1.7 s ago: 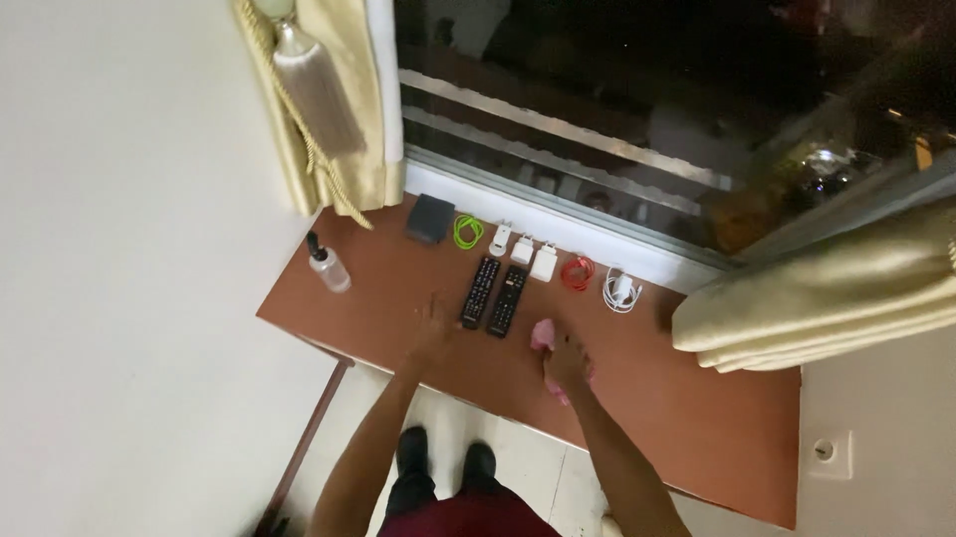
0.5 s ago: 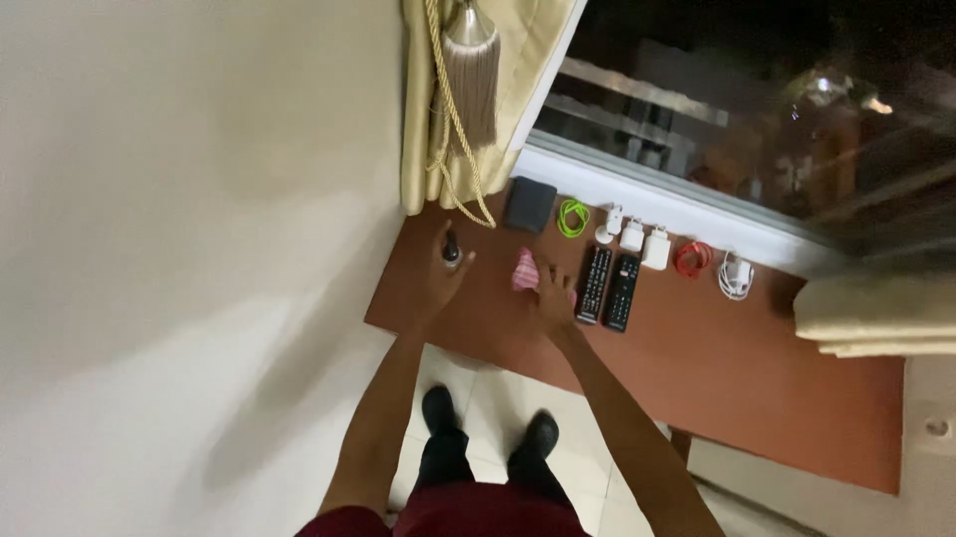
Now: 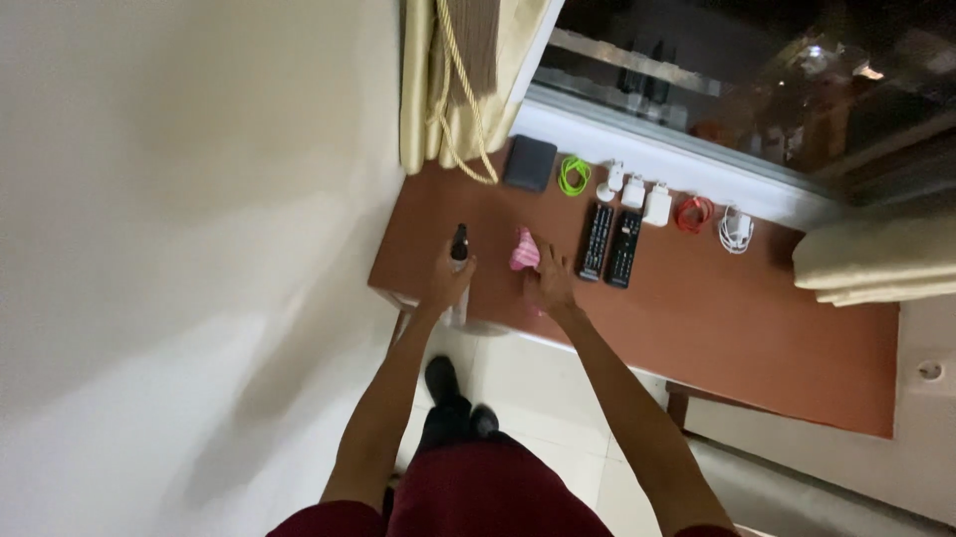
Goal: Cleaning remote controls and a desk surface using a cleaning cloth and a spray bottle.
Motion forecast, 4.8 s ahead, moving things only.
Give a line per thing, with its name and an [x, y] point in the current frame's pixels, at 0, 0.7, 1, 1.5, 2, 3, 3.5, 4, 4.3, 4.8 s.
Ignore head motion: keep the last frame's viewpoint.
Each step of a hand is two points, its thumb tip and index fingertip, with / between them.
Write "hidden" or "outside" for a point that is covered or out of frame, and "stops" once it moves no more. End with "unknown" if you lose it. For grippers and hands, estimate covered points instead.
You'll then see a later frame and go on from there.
clear spray bottle with black nozzle: [459, 280] [458, 326] [485, 334] [515, 355] [576, 366] [688, 362] [722, 345] [751, 356] [776, 377] [800, 413]
pink cleaning cloth: [527, 263] [533, 320] [557, 344] [589, 377] [647, 384] [779, 405] [809, 373] [839, 384] [870, 397] [900, 435]
left hand: [474, 256]/[461, 233] [481, 302]/[466, 277] [514, 315]/[507, 294] [549, 343]/[540, 309] [613, 361]/[593, 321] [731, 349]/[706, 316] [767, 336]/[751, 314] [801, 349]/[790, 318] [825, 370]/[808, 340] [851, 405]/[830, 381]
right hand: [532, 272]/[534, 232] [536, 325]/[541, 288] [561, 345]/[569, 312] [592, 383]/[610, 353] [651, 391]/[670, 363] [778, 408]/[807, 383] [807, 378]/[836, 353] [836, 387]/[869, 364] [870, 400]/[898, 374] [899, 437]/[930, 411]

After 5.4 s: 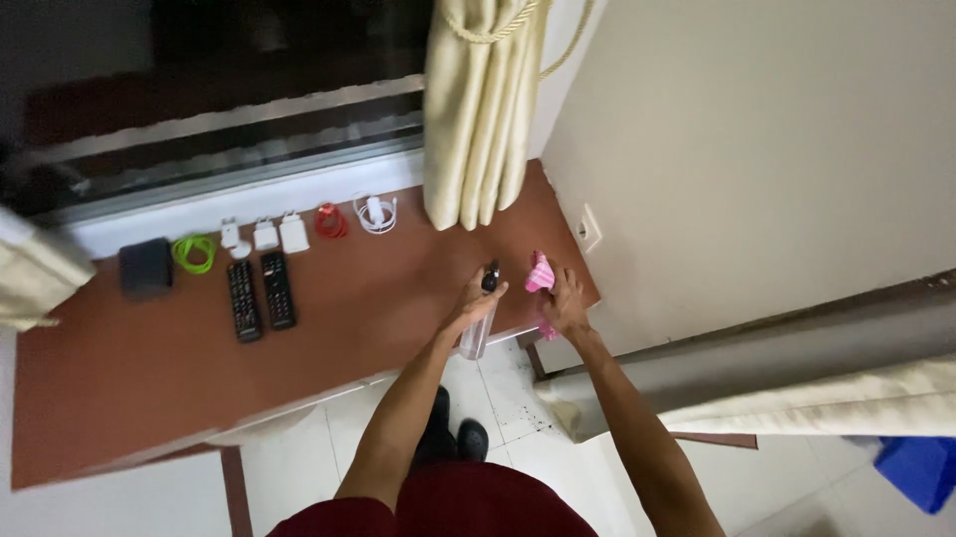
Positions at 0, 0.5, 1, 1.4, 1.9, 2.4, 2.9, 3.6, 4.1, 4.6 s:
clear spray bottle with black nozzle: [481, 315] [494, 279] [488, 288] [484, 305] [463, 318] [469, 237] [490, 208] [497, 219] [527, 204] [527, 204]
pink cleaning cloth: [542, 288] [557, 263] [558, 268] [561, 287] [540, 307] [539, 243] [543, 218] [533, 236] [514, 288] [362, 359]
left hand: [506, 284]/[490, 263] [525, 251]/[510, 244] [516, 260]/[499, 245] [505, 279]/[497, 287] [479, 296]/[474, 306] [488, 228]/[485, 226] [510, 202]/[506, 198] [507, 228]/[494, 196] [484, 279]/[469, 246] [371, 380]/[350, 328]
right hand: [542, 290]/[547, 259] [559, 264]/[565, 230] [560, 270]/[565, 235] [561, 287]/[565, 257] [541, 311]/[541, 276] [544, 252]/[552, 219] [545, 223]/[551, 193] [534, 241]/[542, 210] [513, 288]/[512, 259] [365, 374]/[359, 335]

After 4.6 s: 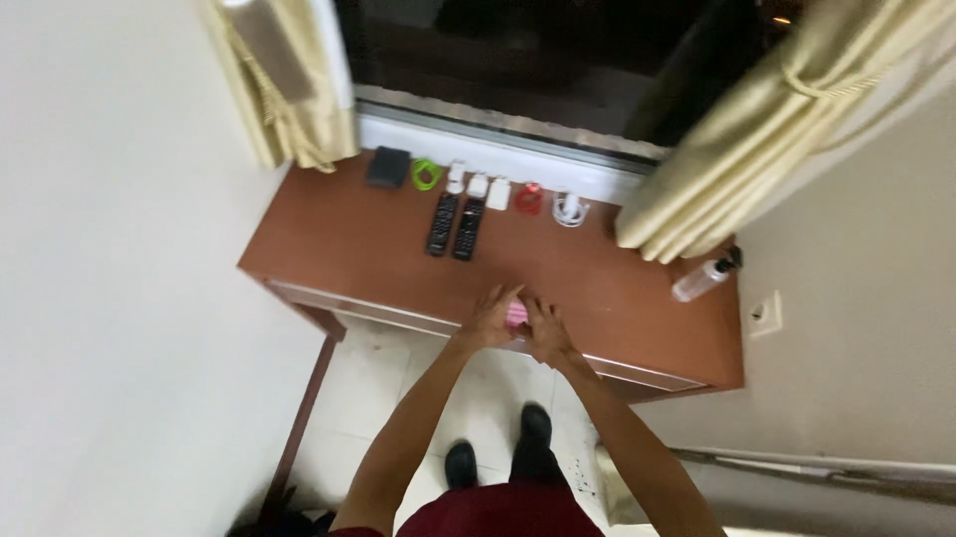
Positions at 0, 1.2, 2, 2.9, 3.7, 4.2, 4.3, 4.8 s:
pink cleaning cloth: [517, 315] [327, 222] [287, 223] [287, 203] [296, 252] [302, 222] [305, 210] [299, 176]
left hand: [518, 336]/[519, 284] [321, 238]/[312, 216] [253, 225]/[243, 198] [274, 203]/[259, 176] [290, 268]/[284, 235] [285, 208]/[279, 184] [285, 190]/[279, 166] [278, 163]/[272, 139]
right hand: [513, 329]/[520, 293] [337, 225]/[321, 202] [296, 240]/[293, 212] [293, 226]/[292, 196] [289, 266]/[292, 235] [310, 241]/[306, 209] [320, 233]/[313, 203] [307, 205]/[309, 178]

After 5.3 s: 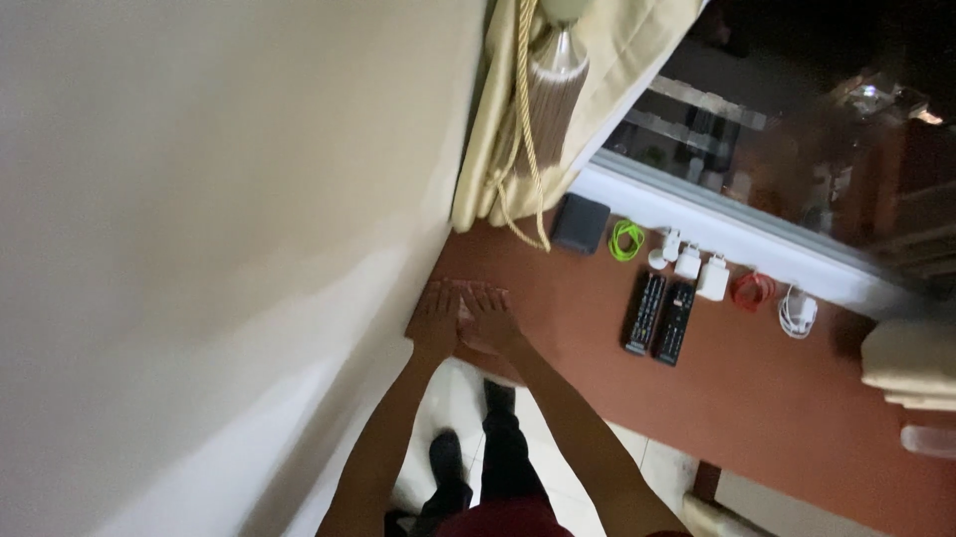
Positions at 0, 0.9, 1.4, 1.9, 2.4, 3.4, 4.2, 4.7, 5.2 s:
pink cleaning cloth: [465, 306] [467, 348] [481, 265] [483, 249] [471, 301] [514, 323] [534, 266] [525, 333] [527, 369]
left hand: [456, 312]/[455, 280] [452, 356]/[460, 325] [472, 275]/[469, 243] [476, 244]/[468, 221] [459, 296]/[454, 283] [505, 324]/[511, 298] [533, 264]/[537, 236] [524, 339]/[521, 309] [512, 381]/[523, 347]
right hand: [455, 325]/[464, 289] [457, 367]/[471, 327] [474, 288]/[483, 250] [477, 271]/[482, 236] [461, 319]/[471, 284] [511, 341]/[514, 307] [519, 287]/[531, 250] [515, 352]/[527, 316] [512, 385]/[529, 351]

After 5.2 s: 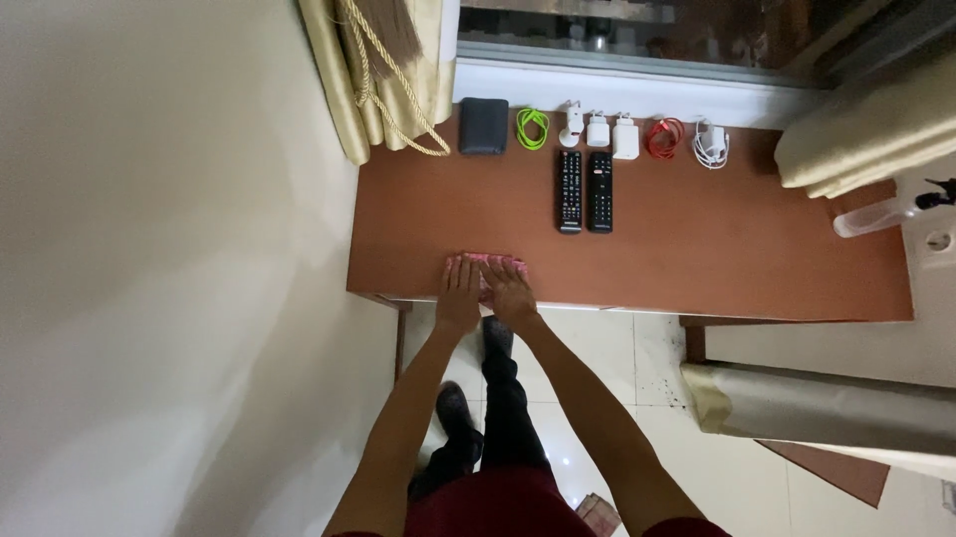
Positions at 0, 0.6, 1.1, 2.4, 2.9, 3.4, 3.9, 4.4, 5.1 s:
pink cleaning cloth: [485, 276] [488, 226] [492, 191] [499, 275] [511, 229] [516, 190] [518, 215] [511, 273] [516, 266]
left hand: [476, 293]/[473, 256] [490, 247]/[474, 211] [494, 210]/[476, 173] [495, 296]/[488, 260] [514, 250]/[500, 216] [515, 215]/[504, 179] [519, 232]/[505, 200] [503, 294]/[499, 256] [516, 287]/[503, 249]
right hand: [477, 296]/[481, 259] [492, 242]/[484, 209] [491, 212]/[486, 177] [491, 293]/[498, 259] [506, 250]/[509, 214] [513, 211]/[514, 172] [511, 239]/[513, 202] [504, 299]/[508, 256] [509, 284]/[512, 247]

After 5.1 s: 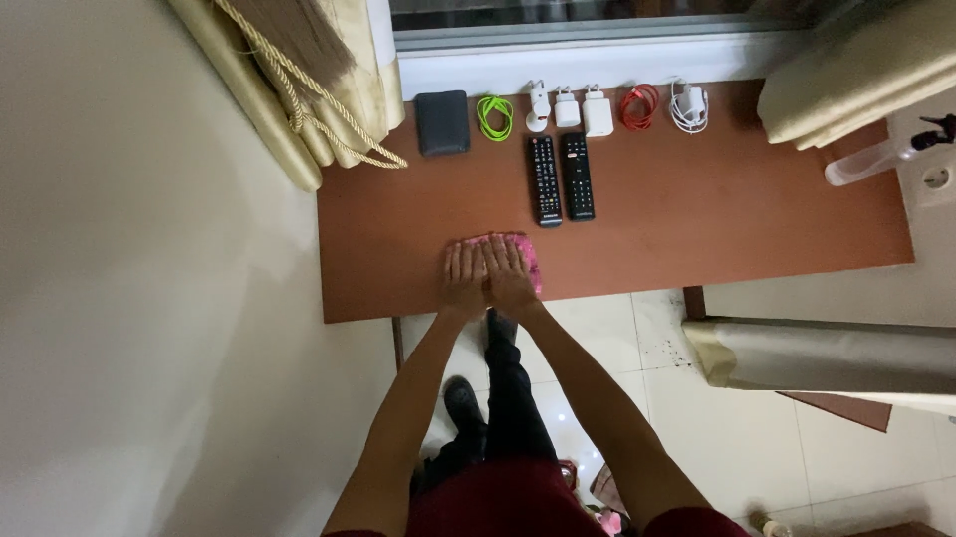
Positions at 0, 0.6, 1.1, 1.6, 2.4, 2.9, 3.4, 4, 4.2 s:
pink cleaning cloth: [493, 261] [493, 195] [488, 193] [492, 257] [501, 272] [504, 262] [551, 258] [590, 256] [576, 257]
left hand: [495, 283]/[477, 244] [491, 220]/[477, 177] [483, 219]/[472, 180] [502, 295]/[473, 249] [500, 291]/[484, 257] [503, 281]/[491, 249] [549, 287]/[536, 248] [587, 277]/[580, 240] [567, 276]/[560, 239]
right hand: [487, 280]/[486, 240] [485, 211]/[485, 174] [481, 209]/[480, 173] [485, 282]/[484, 239] [496, 294]/[496, 253] [498, 284]/[501, 247] [551, 281]/[551, 244] [580, 267]/[588, 236] [565, 273]/[570, 238]

